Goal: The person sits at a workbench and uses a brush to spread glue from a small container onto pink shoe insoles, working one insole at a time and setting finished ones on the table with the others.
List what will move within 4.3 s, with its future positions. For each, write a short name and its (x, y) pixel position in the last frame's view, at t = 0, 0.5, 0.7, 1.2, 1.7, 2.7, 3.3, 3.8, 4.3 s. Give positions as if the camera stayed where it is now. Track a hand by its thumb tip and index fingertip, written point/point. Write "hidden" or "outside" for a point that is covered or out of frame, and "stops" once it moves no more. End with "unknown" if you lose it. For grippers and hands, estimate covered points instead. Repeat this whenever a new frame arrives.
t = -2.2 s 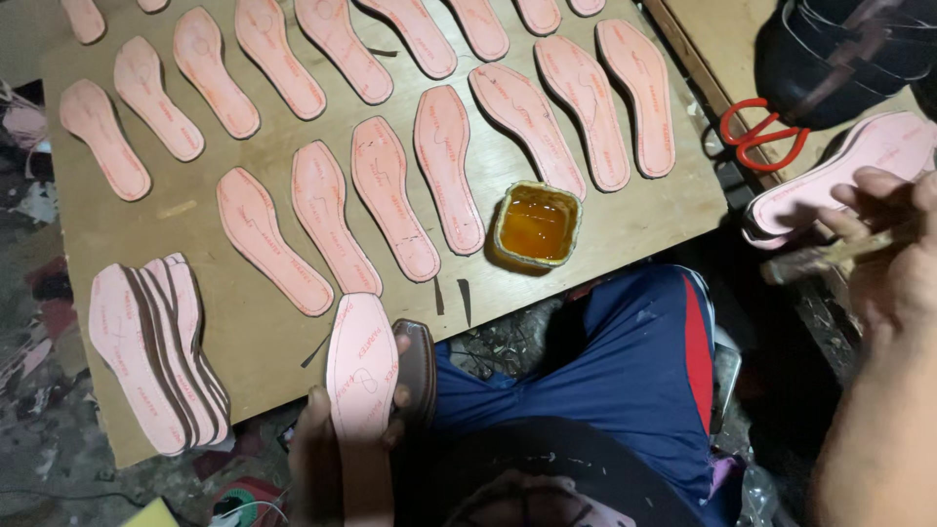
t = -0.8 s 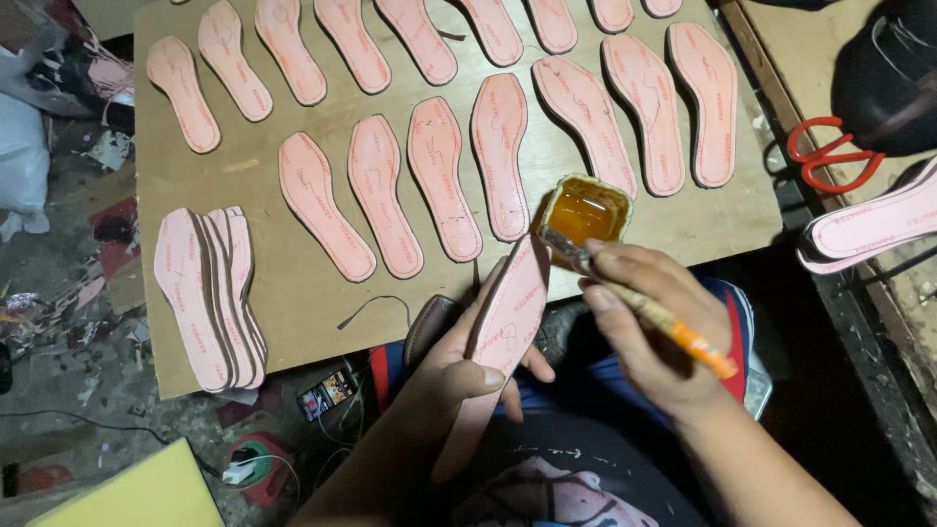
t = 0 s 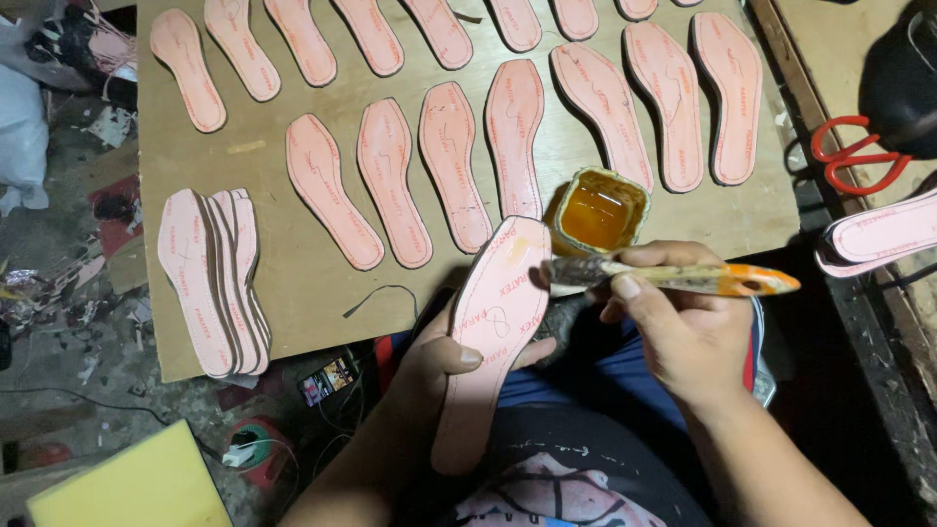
glue brush with orange-tipped handle: (666, 277) (644, 319) (685, 240) (641, 281) (668, 303) (672, 236) (667, 267) (665, 250) (703, 183)
pink insole with brown back: (490, 343) (500, 315) (518, 316) (528, 237) (516, 208) (571, 187) (568, 157) (581, 190) (590, 238)
left hand: (472, 355)/(517, 260) (481, 332)/(523, 241) (493, 332)/(538, 238) (513, 227)/(533, 164) (493, 174)/(518, 133) (569, 151)/(560, 105) (555, 127)/(547, 75) (544, 148)/(584, 114) (576, 229)/(600, 170)
right hand: (624, 278)/(629, 255) (605, 320)/(611, 298) (633, 257)/(641, 234) (603, 290)/(604, 267) (629, 311)/(620, 289) (660, 257)/(658, 231) (649, 279)/(647, 261) (633, 258)/(637, 238) (659, 197)/(669, 181)

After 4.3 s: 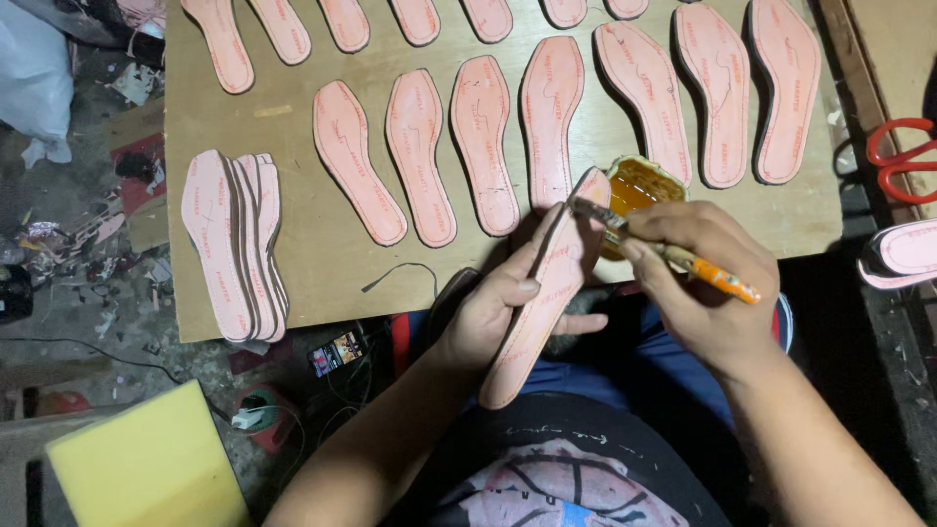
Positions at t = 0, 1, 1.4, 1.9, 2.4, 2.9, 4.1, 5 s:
glue brush with orange-tipped handle: (666, 252) (576, 421) (584, 465) (707, 264) (722, 276) (759, 301) (667, 498) (842, 376)
pink insole with brown back: (548, 287) (523, 290) (514, 232) (533, 288) (523, 357) (507, 371) (508, 236) (833, 140)
left hand: (529, 279)/(569, 210) (493, 289)/(530, 207) (483, 221)/(517, 150) (496, 296)/(542, 211) (483, 369)/(556, 281) (455, 381)/(539, 296) (469, 213)/(493, 144) (678, 305)/(711, 180)
right hand: (618, 260)/(630, 244) (545, 410)/(549, 392) (545, 436)/(550, 423) (668, 258)/(687, 242) (690, 273)/(699, 248) (713, 317)/(729, 301) (609, 469)/(608, 450) (797, 384)/(781, 344)

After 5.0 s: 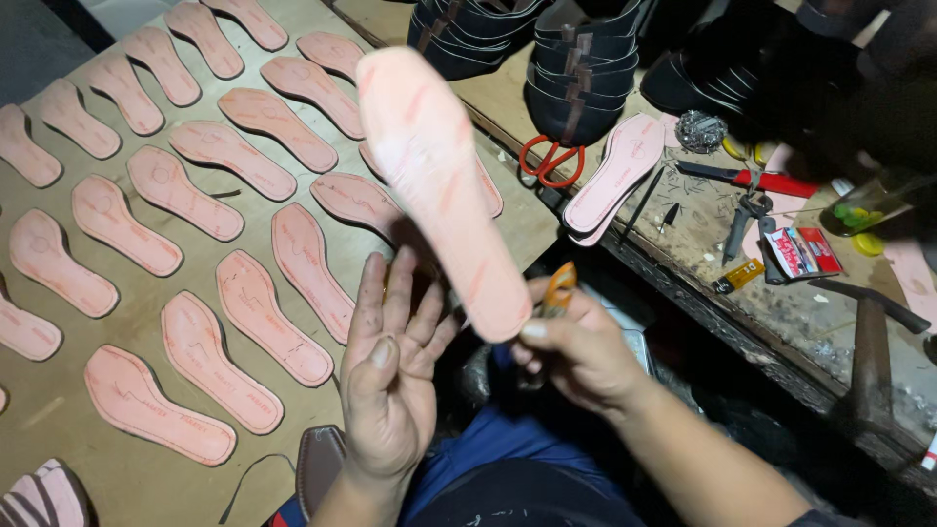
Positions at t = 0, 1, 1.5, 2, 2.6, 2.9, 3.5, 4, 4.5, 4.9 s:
glue brush with orange-tipped handle: (552, 307) (878, 93) (876, 114) (517, 297) (429, 312) (454, 339) (421, 401) (432, 391) (427, 327) (405, 309)
pink insole with brown back: (321, 468) (321, 468) (321, 468) (334, 525) (288, 526) outside (347, 501) (321, 521) (314, 518) outside
left hand: (385, 342)/(380, 254) (310, 479)/(326, 426) (309, 491)/(310, 441) (346, 508)/(276, 491) outside/(257, 500) outside/(302, 462) outside/(342, 420) outside/(344, 451) outside/(328, 443) outside/(282, 455)
right hand: (533, 329)/(516, 311) (932, 28)/(933, 30) outside/(917, 64) (514, 308)/(507, 292) (430, 326)/(428, 307) (447, 325)/(443, 324) (375, 414)/(366, 392) (406, 415)/(402, 391) (402, 352)/(395, 342) (392, 328)/(392, 314)

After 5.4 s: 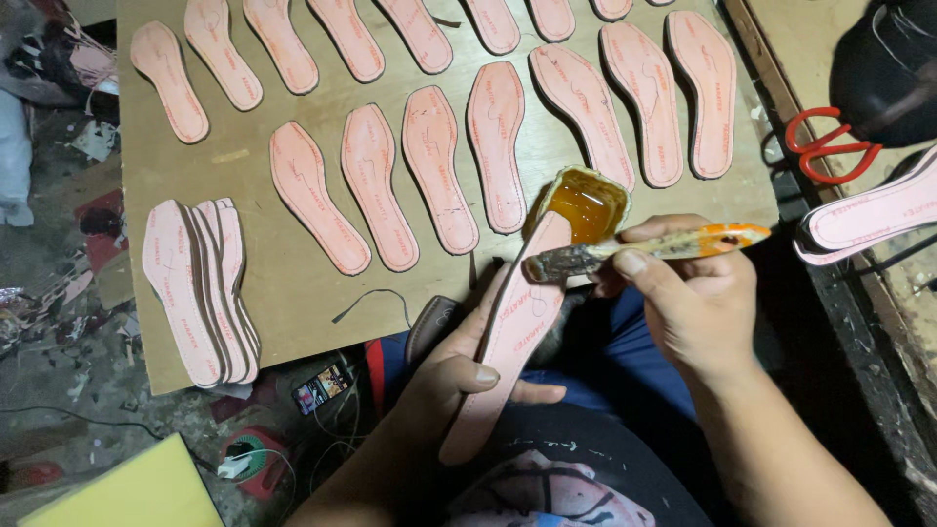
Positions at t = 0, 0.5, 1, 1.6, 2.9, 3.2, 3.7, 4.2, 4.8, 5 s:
glue brush with orange-tipped handle: (647, 250) (621, 281) (566, 353) (579, 348) (602, 314) (619, 270) (564, 390) (603, 298) (636, 281) (660, 279)
pink insole with brown back: (508, 335) (502, 325) (488, 273) (451, 252) (484, 295) (499, 287) (466, 248) (501, 286) (488, 316) (495, 334)
left hand: (484, 378)/(522, 271) (493, 346)/(516, 263) (458, 262)/(481, 204) (431, 249)/(436, 183) (458, 324)/(485, 220) (477, 318)/(498, 219) (445, 265)/(445, 182) (475, 307)/(497, 214) (451, 353)/(495, 252) (446, 374)/(509, 274)
right hand: (633, 259)/(639, 235) (599, 298)/(599, 274) (542, 371)/(542, 350) (567, 369)/(563, 350) (582, 312)/(594, 297) (592, 285)/(597, 260) (541, 390)/(550, 368) (564, 303)/(573, 290) (595, 291)/(602, 276) (629, 269)/(643, 247)

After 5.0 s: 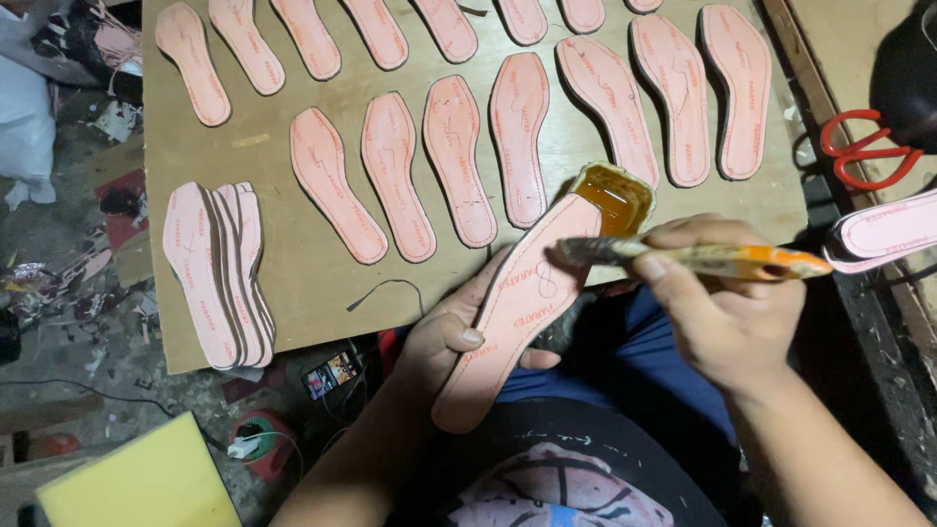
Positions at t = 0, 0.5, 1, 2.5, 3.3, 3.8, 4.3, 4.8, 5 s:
glue brush with orange-tipped handle: (688, 258) (727, 229) (604, 385) outside outside (741, 216) (659, 199) (673, 258) (649, 246)
pink insole with brown back: (515, 310) (507, 307) (514, 238) hidden hidden hidden hidden hidden hidden
pink insole with brown back: hidden hidden hidden (425, 341) (425, 341) (439, 340) (426, 335) (456, 328) (499, 326)
left hand: (469, 343)/(532, 250) (460, 331)/(514, 245) (478, 256)/(492, 172) (356, 295)/(363, 275) (373, 325)/(359, 283) (467, 362)/(422, 306) (450, 370)/(407, 295) (447, 337)/(478, 316) (506, 361)/(517, 277)
right hand: (657, 246)/(672, 225) (688, 236)/(703, 220) (581, 374)/(580, 361) outside outside (734, 221)/(726, 201) (632, 210)/(642, 187) (662, 260)/(657, 242) (642, 253)/(639, 230)

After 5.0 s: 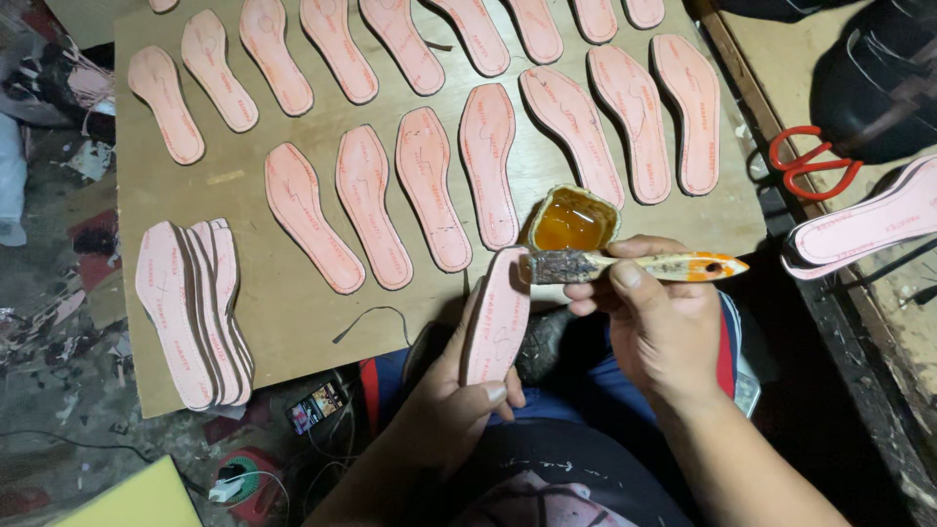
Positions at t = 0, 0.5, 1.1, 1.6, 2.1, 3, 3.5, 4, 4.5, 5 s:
glue brush with orange-tipped handle: (632, 266) (646, 280) (624, 306) (594, 292) (610, 218) (623, 279) (558, 384) (557, 362) (547, 365) (570, 312)
pink insole with brown back: (490, 351) (480, 354) (469, 353) (483, 359) (445, 363) (480, 329) (458, 295) (446, 268) (469, 271) (485, 296)
left hand: (500, 388)/(506, 302) (479, 390)/(492, 306) (445, 381)/(485, 295) (473, 387)/(505, 293) (419, 381)/(449, 295) (453, 375)/(471, 270) (438, 311)/(441, 231) (429, 280)/(413, 200) (437, 278)/(439, 208) (424, 286)/(460, 237)
right hand: (626, 273)/(622, 251) (618, 285)/(620, 261) (583, 316)/(586, 294) (563, 316)/(566, 287) (583, 234)/(589, 216) (588, 287)/(595, 272) (532, 395)/(532, 377) (532, 383)/(533, 358) (532, 384)/(529, 359) (552, 317)/(552, 296)

